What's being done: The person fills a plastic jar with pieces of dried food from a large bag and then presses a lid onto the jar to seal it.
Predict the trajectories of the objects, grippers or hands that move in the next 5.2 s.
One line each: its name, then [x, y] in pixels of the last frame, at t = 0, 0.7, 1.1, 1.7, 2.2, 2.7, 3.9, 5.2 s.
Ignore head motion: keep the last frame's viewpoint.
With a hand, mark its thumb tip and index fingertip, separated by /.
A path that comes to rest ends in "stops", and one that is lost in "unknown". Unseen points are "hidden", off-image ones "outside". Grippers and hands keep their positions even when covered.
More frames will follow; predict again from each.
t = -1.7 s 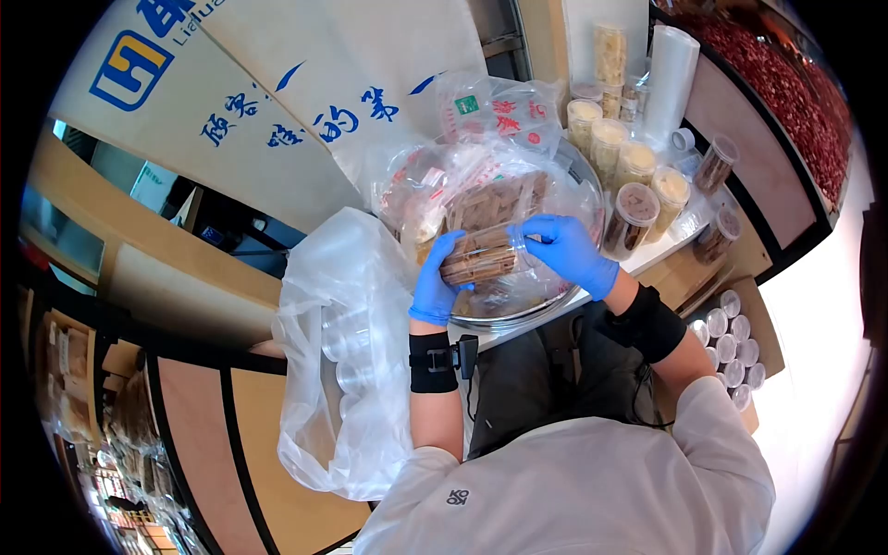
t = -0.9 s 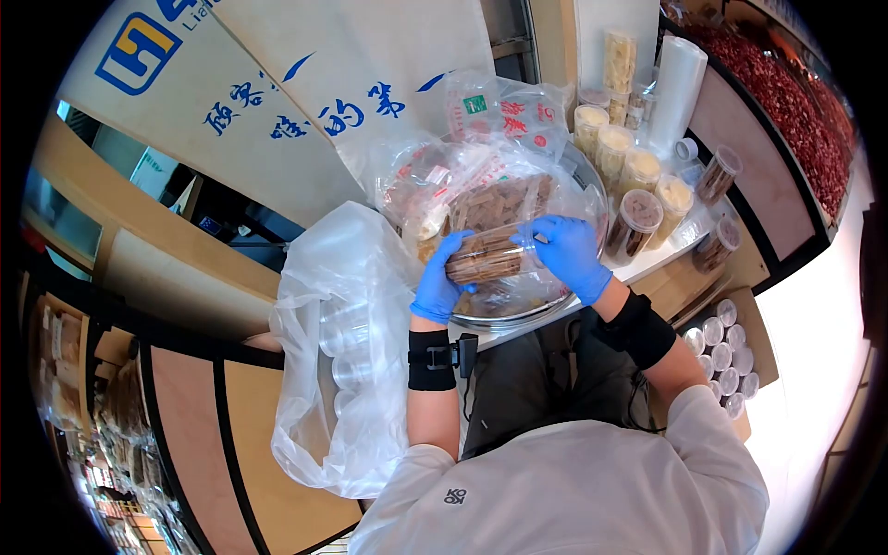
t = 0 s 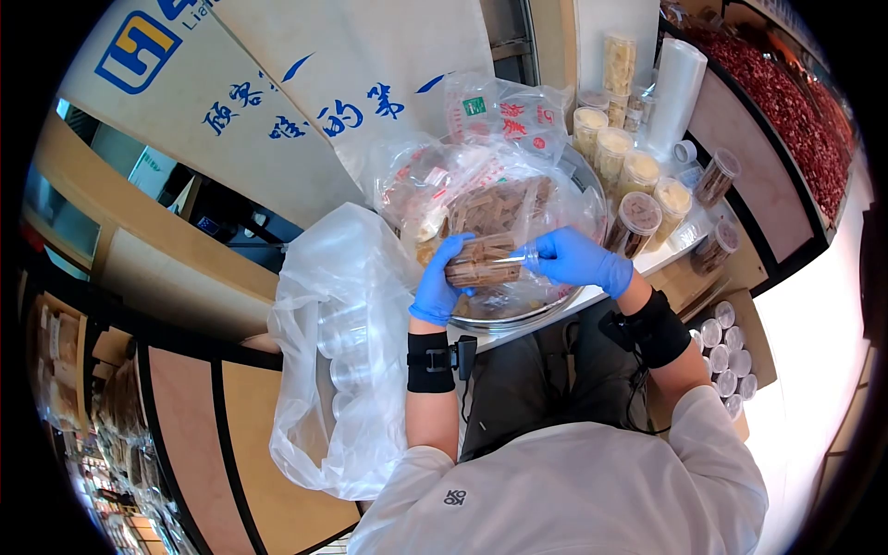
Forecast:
brown dried food stick: hidden hidden hidden hidden hidden hidden [510, 251] [523, 234]
right hand: [526, 264]/[516, 255] [541, 220]/[540, 222] [509, 234]/[491, 237] [504, 273]/[499, 259] [510, 262]/[508, 243] [518, 259]/[515, 239] [529, 229]/[516, 235] [542, 232]/[545, 222]

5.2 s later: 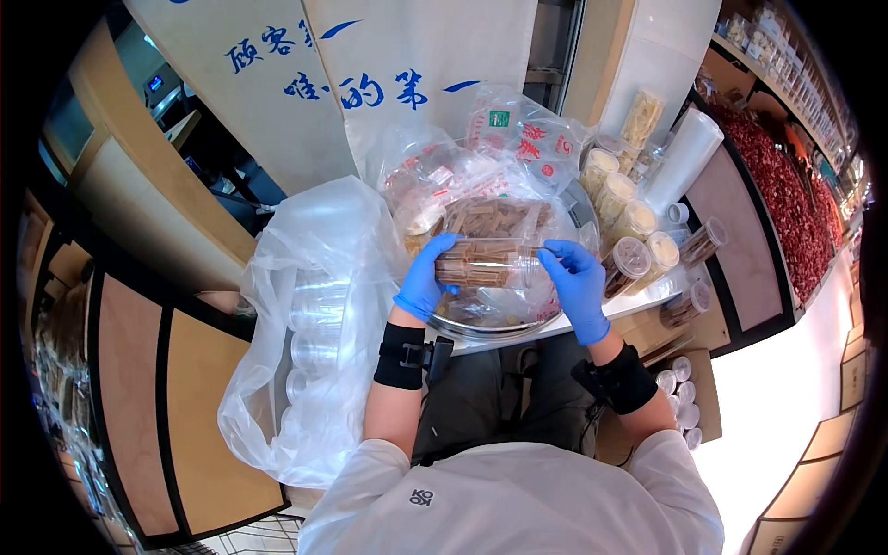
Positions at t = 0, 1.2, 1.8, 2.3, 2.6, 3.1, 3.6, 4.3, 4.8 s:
clear plastic jar: [486, 264] [485, 266] [475, 248] [471, 242] [473, 245] [481, 255] stops
left hand: [446, 235]/[462, 236] [448, 236]/[462, 236] [436, 229]/[448, 231] [427, 228]/[443, 226] [431, 228]/[444, 228] [440, 226]/[458, 224] [436, 228]/[455, 226] stops
right hand: [543, 252]/[548, 243] [528, 270]/[520, 251] [550, 227]/[540, 233] [482, 283]/[484, 273] [488, 293]/[490, 284] [479, 290]/[470, 265] [479, 291]/[469, 267] [484, 286]/[480, 273] [532, 257]/[531, 247]

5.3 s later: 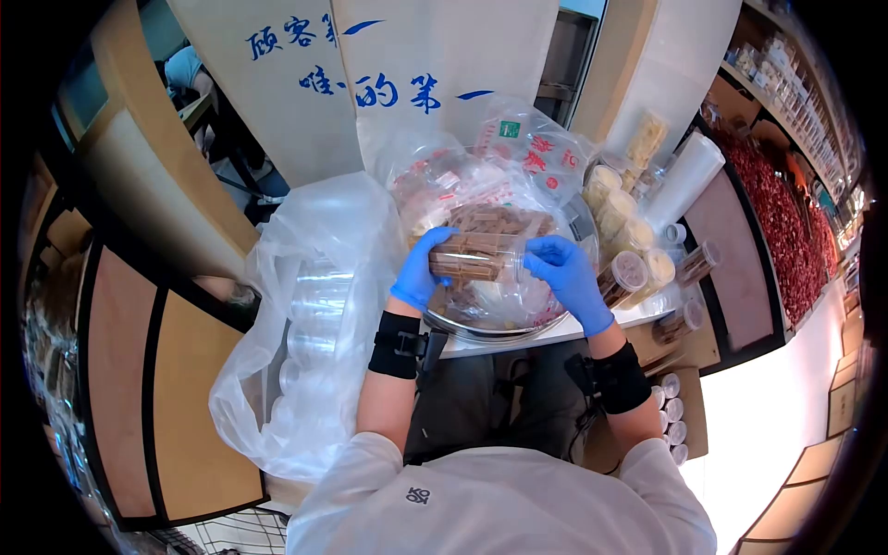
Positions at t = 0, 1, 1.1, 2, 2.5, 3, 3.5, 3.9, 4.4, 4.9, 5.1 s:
clear plastic jar: [476, 258] [473, 247] [474, 250] [477, 244] [468, 242] [481, 285] [481, 264] stops
brown dried food stick: hidden hidden hidden hidden hidden hidden hidden [540, 252] [505, 246] hidden hidden
left hand: [440, 228]/[454, 230] [430, 224]/[442, 220] [434, 225]/[444, 217] [433, 224]/[442, 220] [426, 225]/[445, 227] [459, 235]/[477, 240] [447, 230]/[462, 229] [436, 227]/[451, 224] stops
right hand: [525, 257]/[525, 245] [531, 248]/[529, 237] [541, 246]/[526, 237] [533, 249]/[533, 244] [479, 298]/[478, 273] [492, 265]/[481, 268] [523, 243]/[515, 248] [542, 254]/[546, 247] [511, 255]/[515, 238] [507, 260]/[506, 248] [519, 269]/[507, 255]

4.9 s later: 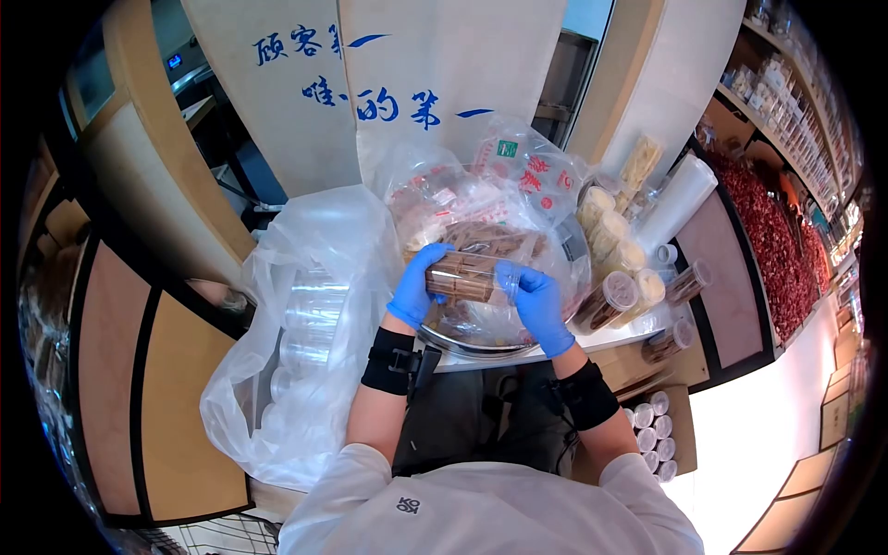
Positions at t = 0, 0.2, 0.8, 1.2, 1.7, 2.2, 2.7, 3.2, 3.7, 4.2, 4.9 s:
brown dried food stick: hidden hidden hidden hidden hidden hidden hidden [524, 273] [491, 272] [486, 275] hidden
left hand: [437, 245]/[452, 248] [433, 244]/[449, 245] [429, 241]/[444, 245] [434, 248]/[446, 242] [425, 242]/[435, 235] [424, 245]/[443, 236] [434, 248]/[447, 241] [428, 243]/[440, 239] [429, 246]/[440, 241] [430, 245]/[443, 243] [424, 245]/[437, 237]
right hand: [500, 278]/[500, 266] [512, 287]/[500, 273] [537, 266]/[529, 259] [476, 296]/[476, 278] [465, 316]/[458, 285] [479, 293]/[488, 277] [494, 291]/[496, 283] [529, 279]/[527, 268] [504, 276]/[501, 253] [513, 282]/[503, 267] [505, 288]/[505, 285]

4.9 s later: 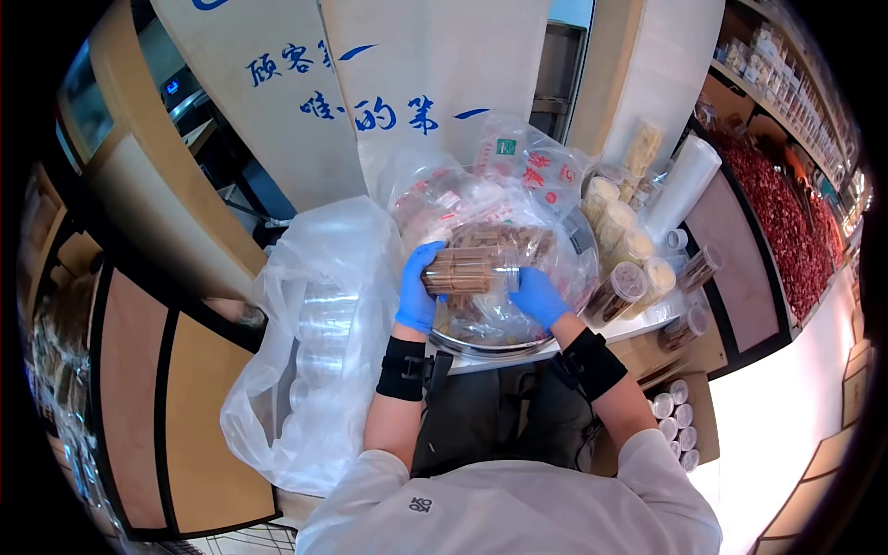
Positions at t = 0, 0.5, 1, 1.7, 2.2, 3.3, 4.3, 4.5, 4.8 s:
left hand: [427, 251]/[440, 242] [428, 247]/[445, 243] [433, 246]/[442, 244] [430, 247]/[440, 243] [441, 249]/[462, 249] [436, 249]/[454, 248] stops
right hand: [513, 287]/[513, 283] [492, 285]/[489, 266] [487, 290]/[509, 256] [494, 275]/[496, 265] [502, 258]/[488, 258] [519, 291]/[519, 280] [517, 280]/[506, 268] [514, 286]/[501, 276] [522, 274]/[517, 265]

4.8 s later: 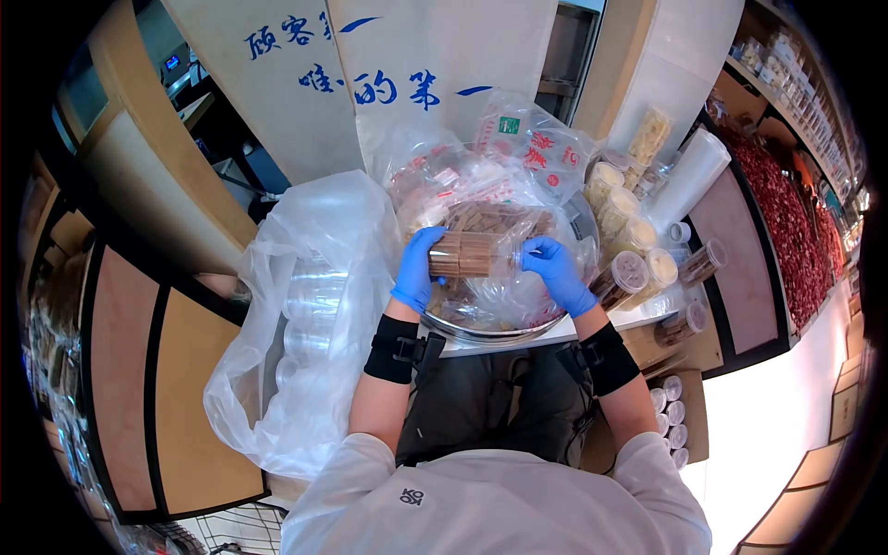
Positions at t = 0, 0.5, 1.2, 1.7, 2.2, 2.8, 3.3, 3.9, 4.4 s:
brown dried food stick: [529, 253] [511, 245] hidden hidden hidden hidden hidden hidden hidden
brown dried food stick: hidden hidden hidden hidden hidden hidden [537, 230] [495, 248] hidden
right hand: [520, 257]/[516, 247] [529, 247]/[523, 236] [518, 260]/[506, 250] [514, 266]/[506, 262] [527, 250]/[519, 244] [508, 274]/[506, 271] [534, 234]/[536, 224] [514, 242]/[508, 231] [503, 254]/[491, 246]

